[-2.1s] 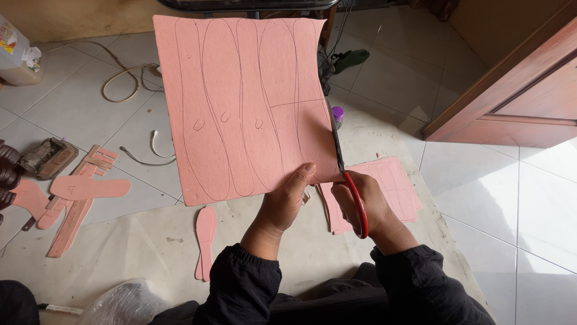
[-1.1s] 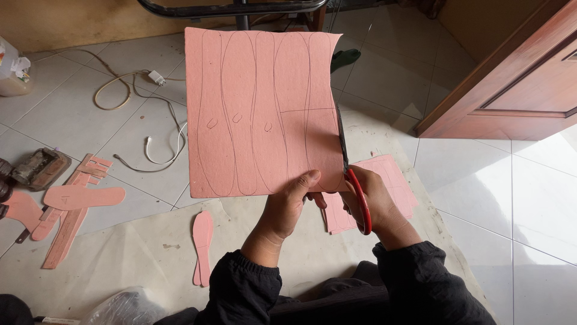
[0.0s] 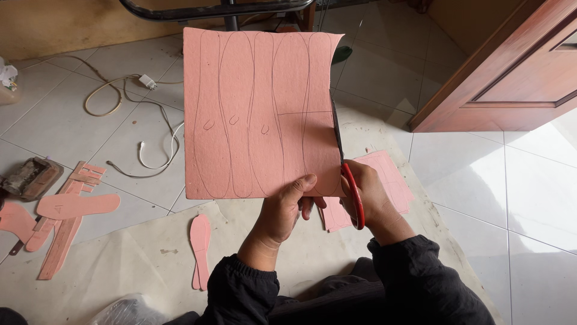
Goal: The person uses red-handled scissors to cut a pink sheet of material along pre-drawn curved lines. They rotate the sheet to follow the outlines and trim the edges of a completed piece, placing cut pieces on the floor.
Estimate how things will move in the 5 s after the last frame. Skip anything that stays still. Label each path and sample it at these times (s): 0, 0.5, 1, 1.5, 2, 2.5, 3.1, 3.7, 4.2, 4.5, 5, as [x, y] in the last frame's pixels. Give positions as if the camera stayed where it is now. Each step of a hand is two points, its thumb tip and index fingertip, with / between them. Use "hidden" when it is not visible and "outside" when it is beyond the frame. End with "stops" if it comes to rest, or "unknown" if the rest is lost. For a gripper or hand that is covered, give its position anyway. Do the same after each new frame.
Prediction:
pink sheet with drawn outlines: [260, 115] [261, 116] [270, 109] [278, 113] [279, 115] [279, 117] [287, 122] [289, 125] [296, 128] [295, 130] [297, 135]
red-handled scissors: [343, 160] [340, 161] [355, 151] [358, 149] [358, 150] [358, 149] [362, 148] [363, 146] [362, 120] [361, 120] [357, 118]
left hand: [310, 174]/[323, 190] [308, 173]/[319, 191] [279, 169]/[285, 178] [286, 173]/[299, 179] [286, 172]/[300, 178] [286, 171]/[301, 180] [292, 176]/[307, 182] [297, 175]/[314, 186] [301, 177]/[323, 182] [303, 177]/[324, 182] [303, 179]/[327, 185]
right hand: [333, 169]/[336, 183] [327, 172]/[334, 190] [347, 164]/[349, 180] [339, 171]/[344, 171] [338, 167]/[339, 174] [339, 168]/[340, 181] [338, 165]/[341, 163] [338, 166]/[340, 171] [346, 151]/[341, 156] [350, 152]/[344, 157] [348, 157]/[344, 173]

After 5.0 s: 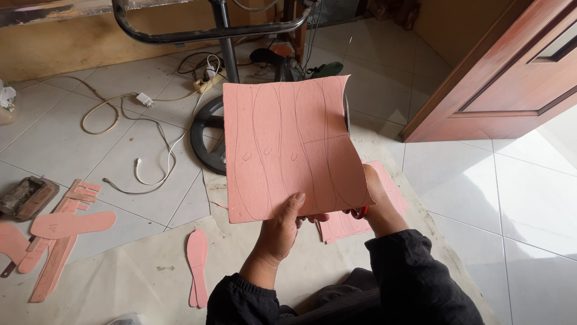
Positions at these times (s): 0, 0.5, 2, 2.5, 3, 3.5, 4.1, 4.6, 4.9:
pink sheet with drawn outlines: [291, 150] [294, 148] [292, 150] [319, 146] [290, 213] [276, 246] [273, 242] [286, 241] [280, 236]
red-handled scissors: [349, 132] [356, 127] [351, 122] [363, 151] [328, 187] [335, 207] [334, 209] [324, 184] [319, 181]
left hand: [299, 192]/[323, 198] [299, 194]/[322, 201] [299, 195]/[321, 202] [343, 291]/[352, 273] [284, 162]/[271, 152] [284, 172]/[261, 180] [284, 170]/[259, 175] [280, 166]/[251, 184] [278, 165]/[250, 177]
right hand: [342, 170]/[339, 185] [343, 168]/[337, 176] [337, 173]/[337, 176] [343, 155]/[339, 160] [323, 220]/[321, 213] [333, 239]/[328, 220] [329, 231]/[331, 218] [332, 224]/[322, 205] [329, 220]/[325, 203]

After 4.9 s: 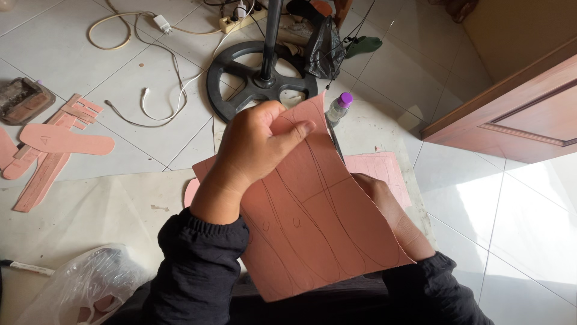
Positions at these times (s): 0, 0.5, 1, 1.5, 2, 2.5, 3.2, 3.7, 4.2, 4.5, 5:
pink sheet with drawn outlines: [298, 202] [294, 188] [294, 192] [303, 207] [302, 207] [301, 207] [307, 229] [303, 228] [298, 228] [300, 228] [310, 232]
red-handled scissors: [341, 155] [334, 163] [337, 158] [339, 151] [339, 152] [333, 146] [358, 184] [353, 186] [347, 186] [346, 185] [343, 170]
left hand: [314, 125]/[278, 132] [286, 110]/[278, 113] [301, 117]/[274, 127] [312, 125]/[273, 137] [311, 124]/[274, 134] [309, 127]/[272, 137] [328, 147]/[300, 150] [326, 147]/[291, 154] [321, 148]/[289, 155] [320, 147]/[286, 156] [324, 147]/[303, 156]
right hand: [342, 197]/[340, 179] [339, 209]/[332, 190] [341, 202]/[340, 189] [344, 201]/[338, 186] [339, 199]/[335, 190] [338, 198]/[332, 183] [344, 209]/[342, 193] [345, 208]/[345, 198] [336, 217]/[337, 200] [336, 213]/[337, 204] [341, 201]/[337, 196]

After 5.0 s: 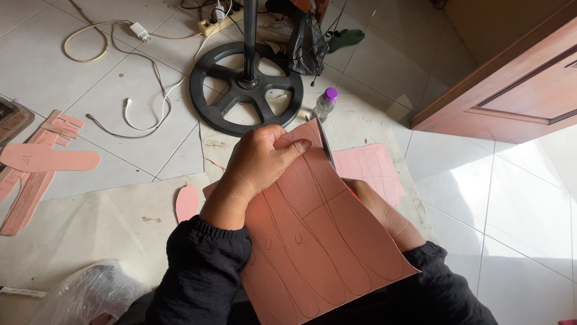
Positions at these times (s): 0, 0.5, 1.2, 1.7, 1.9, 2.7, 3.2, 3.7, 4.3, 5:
pink sheet with drawn outlines: [303, 229] [301, 226] [299, 226] [308, 232] [311, 230] [309, 229] [305, 233] [301, 234] [291, 235] [289, 234]
red-handled scissors: [333, 164] [334, 166] [329, 161] [333, 155] [336, 154] [335, 156] [346, 173] stops
left hand: [310, 143]/[290, 154] [308, 142]/[285, 153] [309, 141]/[278, 155] [318, 149]/[292, 158] [321, 149]/[290, 158] [320, 148]/[284, 158] [325, 159]/[302, 156] [323, 160]/[297, 161] [325, 171]/[304, 159] [325, 170]/[304, 160]
right hand: [332, 195]/[328, 191] [330, 194]/[330, 190] [327, 195]/[332, 178] [331, 191]/[333, 181] [334, 187]/[333, 182] [333, 190]/[334, 183] [337, 194]/[340, 187] [343, 186]/[350, 191] [342, 196]/[350, 196] [341, 197]/[348, 196]

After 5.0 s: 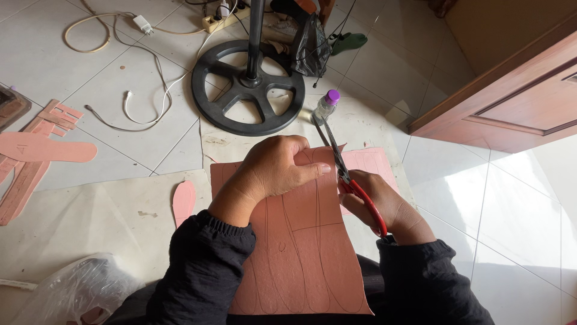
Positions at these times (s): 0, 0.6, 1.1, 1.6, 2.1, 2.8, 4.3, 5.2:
pink sheet with drawn outlines: [288, 233] [291, 230] [284, 227] [266, 224] [267, 221] [281, 168] [272, 169] [308, 68]
red-handled scissors: [345, 174] [345, 174] [345, 175] [343, 178] [355, 166] [374, 153] [370, 139] [389, 144]
left hand: [328, 170]/[306, 159] [328, 167]/[308, 150] [325, 168]/[302, 158] [314, 177]/[295, 161] [312, 171]/[284, 163] [284, 113]/[270, 86] [239, 111]/[224, 84] [271, 125]/[277, 108]
right hand: [342, 198]/[348, 198] [344, 191]/[349, 198] [340, 190]/[346, 202] [342, 197]/[351, 204] [344, 177]/[354, 196] [350, 171]/[362, 171] [343, 160]/[354, 157] [356, 143]/[360, 141]

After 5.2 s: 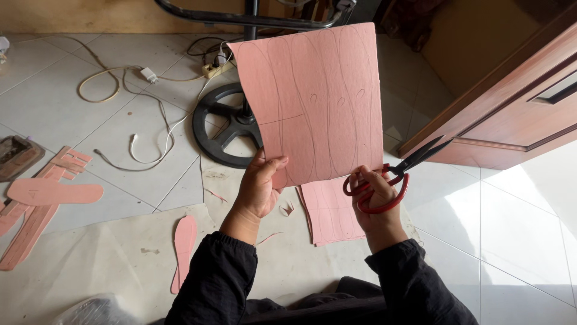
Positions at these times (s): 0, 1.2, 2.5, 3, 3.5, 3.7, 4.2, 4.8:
pink sheet with drawn outlines: [314, 105] [277, 96] [275, 99] [281, 94] [293, 93] [298, 92] [310, 94] [321, 104]
red-handled scissors: [398, 171] [327, 191] [338, 189] [338, 187] [338, 191] [339, 193] [338, 198] [333, 200]
left hand: [282, 159]/[286, 144] [292, 148]/[291, 152] [307, 163]/[303, 160] [306, 160]/[300, 163] [305, 160]/[298, 162] [304, 161]/[298, 161] [304, 164]/[299, 156] [304, 172]/[304, 161]
right hand: [365, 171]/[369, 169] [310, 214]/[310, 206] [325, 206]/[328, 206] [327, 206]/[331, 208] [332, 211]/[338, 215] [333, 213]/[339, 217] [334, 220]/[342, 224] [327, 221]/[333, 224]

